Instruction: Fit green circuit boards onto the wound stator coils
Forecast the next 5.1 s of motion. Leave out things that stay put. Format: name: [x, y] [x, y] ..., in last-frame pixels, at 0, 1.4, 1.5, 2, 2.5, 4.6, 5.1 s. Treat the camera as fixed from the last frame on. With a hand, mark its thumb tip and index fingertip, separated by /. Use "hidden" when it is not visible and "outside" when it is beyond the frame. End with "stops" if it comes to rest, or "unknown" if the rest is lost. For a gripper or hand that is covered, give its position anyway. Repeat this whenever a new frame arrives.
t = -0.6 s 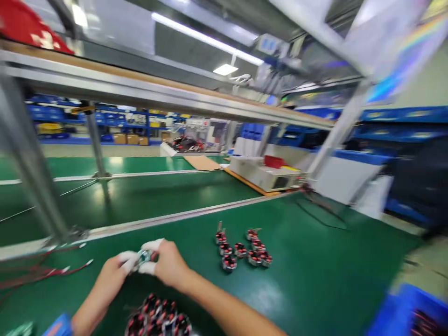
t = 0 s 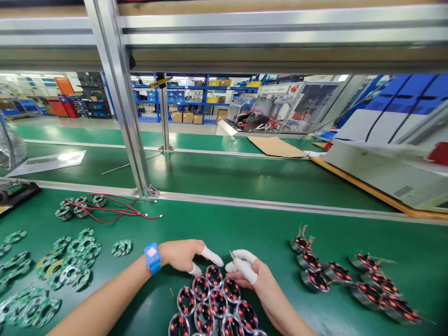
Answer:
green ring circuit board: [234, 260] [229, 242] [229, 242] [229, 242] [220, 234] hidden [209, 238]
wound stator coil: [214, 275] [209, 243] [211, 246] [209, 243] [210, 243] hidden [207, 242]
left hand: [200, 279]/[223, 266] [212, 256]/[214, 244] [213, 255]/[214, 246] [202, 252]/[212, 234] [215, 256]/[207, 241] [90, 207]/[111, 178] [167, 230]/[170, 228]
right hand: [230, 260]/[229, 257] [220, 257]/[211, 258] [220, 262]/[213, 268] [233, 246]/[229, 230] [220, 240]/[216, 231] unknown

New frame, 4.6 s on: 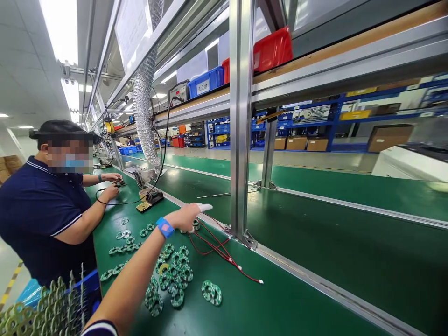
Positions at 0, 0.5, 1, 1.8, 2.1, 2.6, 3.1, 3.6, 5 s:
left hand: [191, 230]/[210, 209] [283, 330]/[289, 330] outside outside outside outside outside outside outside

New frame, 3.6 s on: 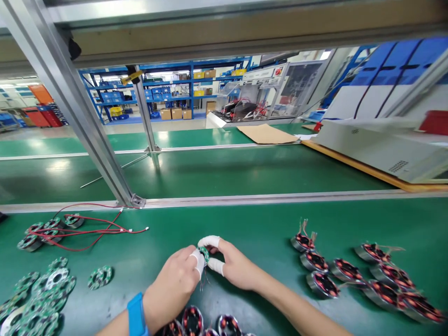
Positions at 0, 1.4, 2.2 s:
left hand: [194, 265]/[198, 275] [209, 267]/[200, 261] [200, 271]/[199, 275]

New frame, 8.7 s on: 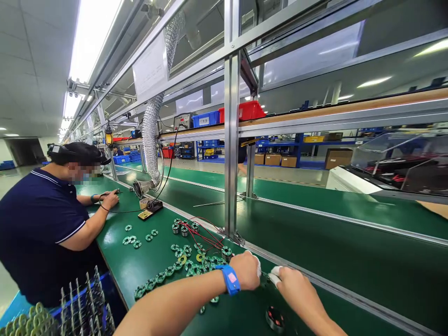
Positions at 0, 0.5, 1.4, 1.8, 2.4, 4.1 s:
short strip of green ring boards: [265, 278] [262, 267] [247, 265] [247, 271] [246, 272] hidden
long strip of green ring boards: [160, 278] [160, 278] [160, 278] [160, 278] [162, 274] [240, 270]
left hand: [253, 275]/[255, 272] [254, 260]/[255, 260] [235, 259]/[236, 264] [242, 265]/[241, 265] [179, 276]/[173, 264] [235, 268]/[237, 265]
right hand: [277, 276]/[274, 287] [264, 261]/[264, 272] [255, 257]/[253, 265] [252, 260]/[249, 266] [243, 257]/[240, 257] [256, 267]/[251, 271]

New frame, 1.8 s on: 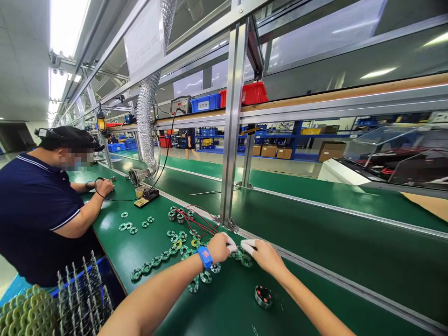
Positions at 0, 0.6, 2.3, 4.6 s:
long strip of green ring boards: [156, 261] [159, 258] [234, 255] hidden
left hand: [235, 250]/[235, 250] [175, 260]/[169, 250] [229, 253]/[230, 250] [130, 213]/[126, 210]
right hand: [245, 246]/[241, 251] [236, 243]/[234, 243] [248, 252]/[243, 255] [147, 231]/[145, 217]

